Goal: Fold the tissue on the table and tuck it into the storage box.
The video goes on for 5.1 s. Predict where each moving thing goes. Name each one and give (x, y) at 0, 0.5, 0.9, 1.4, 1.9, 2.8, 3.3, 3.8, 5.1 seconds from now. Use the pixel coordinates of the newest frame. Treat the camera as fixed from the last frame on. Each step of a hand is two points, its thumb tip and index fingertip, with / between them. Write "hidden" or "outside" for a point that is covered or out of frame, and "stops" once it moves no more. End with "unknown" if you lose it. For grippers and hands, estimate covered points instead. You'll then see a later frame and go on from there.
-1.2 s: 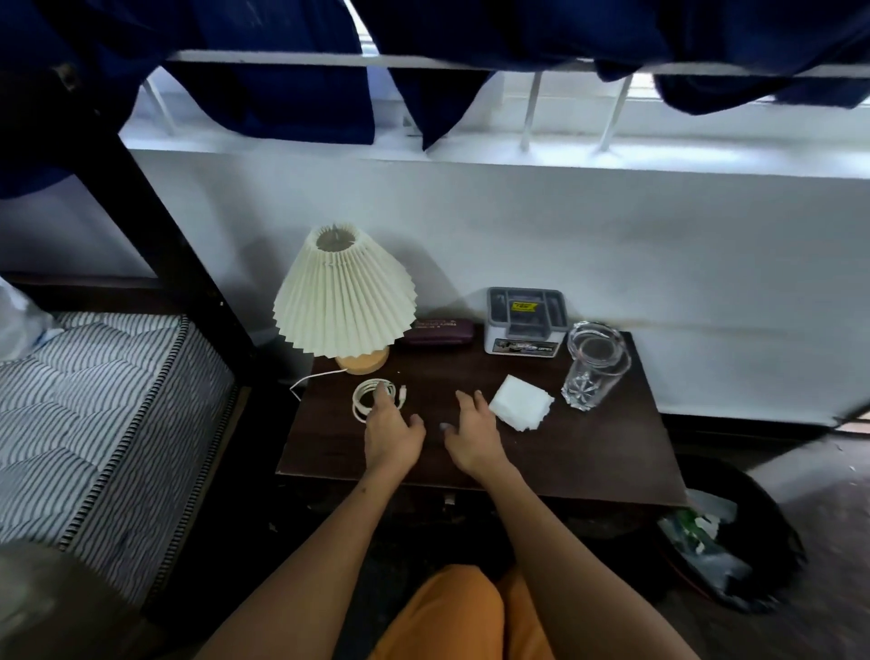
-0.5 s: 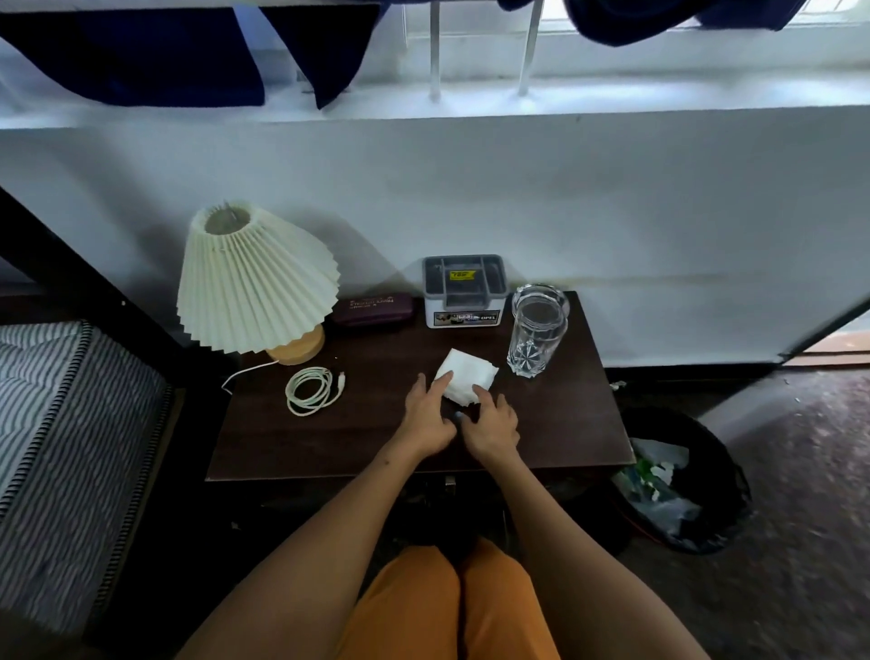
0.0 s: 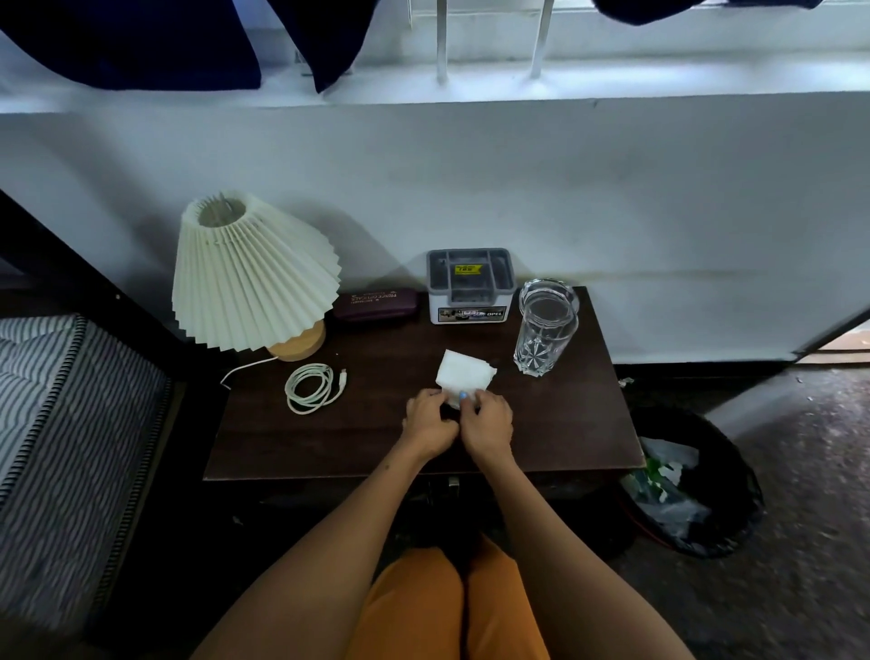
white folded tissue: (464, 374) (449, 399) (453, 391) (429, 386) (449, 425) (522, 245) (507, 253) (505, 258) (501, 267)
left hand: (448, 419)/(453, 400) (441, 400)/(432, 408) (426, 409)/(416, 416) (414, 416)/(393, 399) (379, 429)/(369, 412) (430, 359)/(421, 346) (435, 346)/(425, 336) (439, 354)/(432, 345) (464, 361)/(443, 348)
right hand: (467, 393)/(467, 405) (463, 399)/(467, 411) (430, 408)/(439, 411) (407, 421)/(429, 425) (458, 452)/(473, 440) (511, 292)/(514, 267) (491, 290)/(494, 288) (497, 288)/(503, 281) (555, 273)/(565, 257)

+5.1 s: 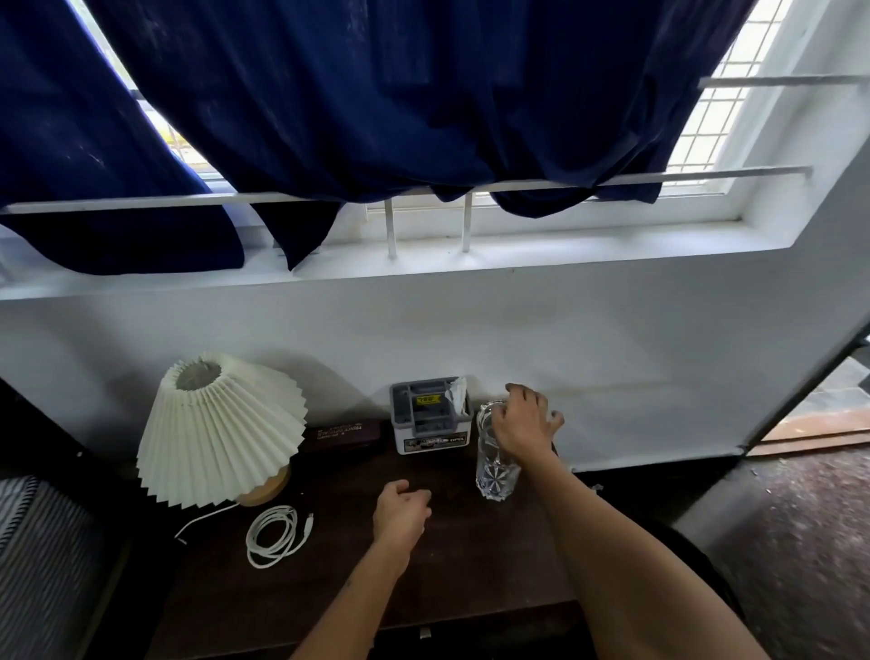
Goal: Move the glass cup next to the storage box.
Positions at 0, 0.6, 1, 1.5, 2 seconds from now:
clear glass cup: (499, 461) (499, 461) (499, 453) (509, 405) (507, 397)
left hand: (425, 495)/(406, 481) (466, 473)/(475, 490) (476, 453)/(481, 450) (482, 398)/(487, 398) (486, 425)/(482, 394)
right hand: (500, 402)/(509, 386) (515, 520)/(541, 491) (478, 466)/(502, 446) (488, 407)/(521, 394) (489, 406)/(518, 390)

